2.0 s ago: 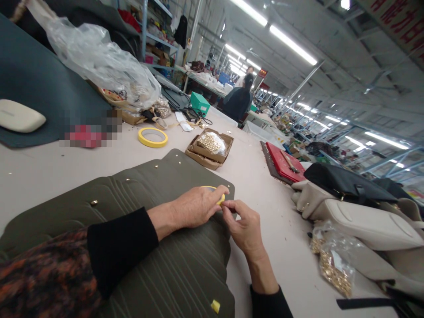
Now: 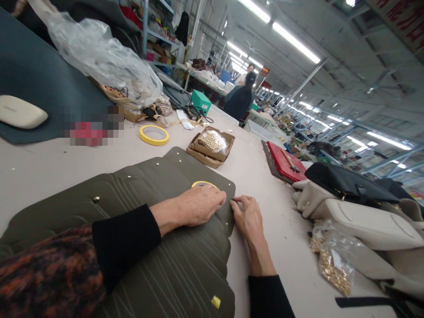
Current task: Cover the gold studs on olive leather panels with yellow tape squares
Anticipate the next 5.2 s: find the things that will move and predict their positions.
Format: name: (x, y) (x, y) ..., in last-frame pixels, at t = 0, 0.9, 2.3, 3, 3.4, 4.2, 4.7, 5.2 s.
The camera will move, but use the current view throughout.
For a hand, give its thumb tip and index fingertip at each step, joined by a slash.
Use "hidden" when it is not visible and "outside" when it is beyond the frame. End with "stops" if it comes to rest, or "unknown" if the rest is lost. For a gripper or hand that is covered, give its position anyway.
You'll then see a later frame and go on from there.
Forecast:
yellow tape roll: (203, 187) (208, 186) (211, 186) (203, 187) (204, 186) (214, 190) (211, 190) (203, 179)
left hand: (220, 206)/(218, 208) (216, 201)/(218, 204) (219, 196)/(218, 200) (218, 199)/(218, 203) (218, 197)/(218, 202) (220, 198)/(228, 186) (219, 198)/(222, 195) (219, 191)/(221, 195)
right hand: (233, 201)/(233, 201) (223, 213)/(220, 211) (226, 198)/(223, 200) (228, 199)/(225, 204) (233, 198)/(231, 195) (229, 201)/(225, 206) (227, 200)/(221, 201) (234, 191)/(235, 197)

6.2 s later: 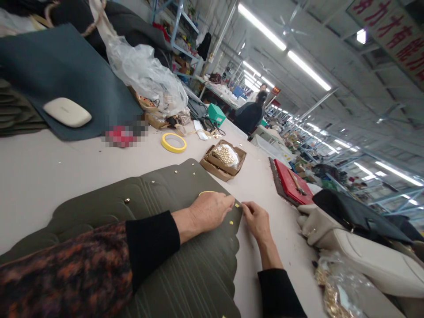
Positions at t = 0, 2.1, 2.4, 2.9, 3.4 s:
yellow tape roll: (209, 194) (226, 185) (150, 142) (14, 172) (14, 172)
stack of olive leather panels: (176, 258) (176, 258) (176, 258) (176, 258) outside
left hand: (229, 208)/(228, 210) (229, 185)/(239, 178) (139, 147)/(151, 139) unknown
right hand: (242, 204)/(240, 206) (208, 187)/(209, 188) (201, 192)/(205, 198) (194, 200)/(202, 199) (179, 216)/(191, 213)

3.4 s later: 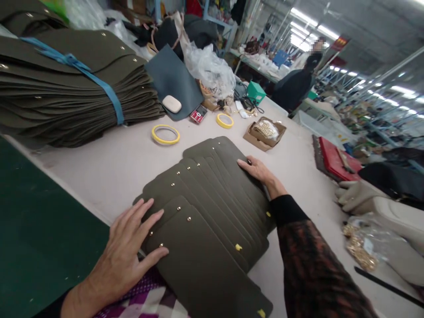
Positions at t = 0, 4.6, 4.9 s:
stack of olive leather panels: (209, 216) (191, 260) (256, 227)
right hand: (237, 160)/(241, 163) (208, 273)/(209, 193) (267, 210)/(253, 196)

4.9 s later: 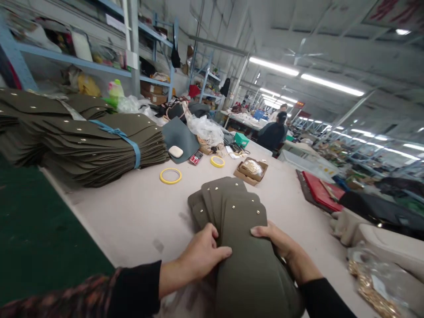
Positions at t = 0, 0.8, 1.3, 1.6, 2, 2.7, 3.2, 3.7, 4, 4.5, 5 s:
stack of olive leather panels: (244, 252) (252, 245) (253, 242) (248, 210) (246, 214) (232, 208) (238, 201) (236, 203) (238, 200) (233, 205) (227, 203)
left hand: (228, 250)/(218, 240) (248, 230)/(229, 215) (246, 218)/(233, 194) (274, 188)/(270, 149) (267, 201)/(270, 182) (242, 196)/(257, 191) (241, 192)/(260, 191) (239, 202)/(262, 191) (237, 207)/(265, 197) (241, 212)/(263, 195) (241, 216)/(263, 197)
right hand: (251, 234)/(242, 225) (262, 225)/(250, 229) (271, 218)/(259, 214) (296, 201)/(271, 188) (283, 214)/(271, 203) (250, 209)/(239, 199) (242, 202)/(238, 198) unknown

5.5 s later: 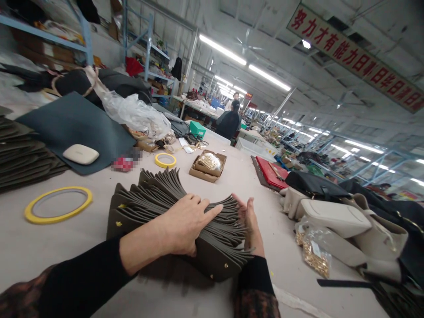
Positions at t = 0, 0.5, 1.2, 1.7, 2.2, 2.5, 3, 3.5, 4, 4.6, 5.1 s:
stack of olive leather panels: (180, 225) (179, 227) (173, 226) (171, 228) (170, 228) (166, 230) (177, 233) (179, 227) (194, 208) (177, 209) (173, 234)
left hand: (197, 253)/(223, 208) (200, 258)/(221, 205) (151, 176)/(153, 155) (122, 182)/(142, 178) (127, 152)/(143, 156) (145, 169)/(166, 173) (145, 256)/(159, 198) (170, 235)/(184, 195) unknown
right hand: (249, 196)/(231, 193) (246, 211)/(237, 197) (201, 252)/(202, 207) (190, 244)/(195, 197) (192, 239)/(196, 194) (189, 240)/(196, 191) (188, 238)/(194, 189) (196, 250)/(205, 196) (205, 211)/(213, 173) (201, 204)/(201, 180) (193, 227)/(200, 192)

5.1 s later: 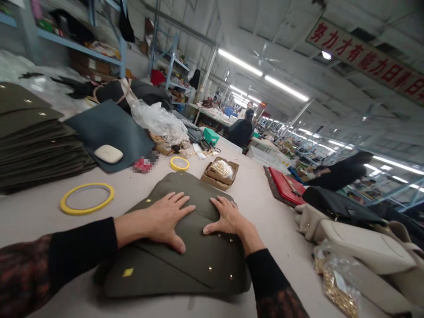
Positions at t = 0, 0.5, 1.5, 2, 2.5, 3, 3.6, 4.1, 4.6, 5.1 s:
stack of olive leather panels: (182, 240) (181, 251) (182, 277) (178, 288) (172, 288) (176, 299) (179, 295) (184, 303) (177, 293) (174, 304)
left hand: (182, 254)/(196, 208) outside/(180, 269) (117, 314)/(133, 252) (126, 285)/(130, 233) (105, 256)/(110, 223) (127, 293)/(133, 248) (128, 287)/(133, 249) (126, 301)/(121, 242) (125, 310)/(122, 250) (125, 306)/(118, 262)
right hand: (203, 235)/(211, 199) (202, 258)/(204, 239) (240, 261)/(244, 246) (234, 260)/(241, 242) (257, 259)/(256, 245) (246, 265)/(245, 247) (236, 289)/(240, 301) (252, 282)/(250, 277) (240, 295)/(237, 269) (249, 305)/(256, 306)

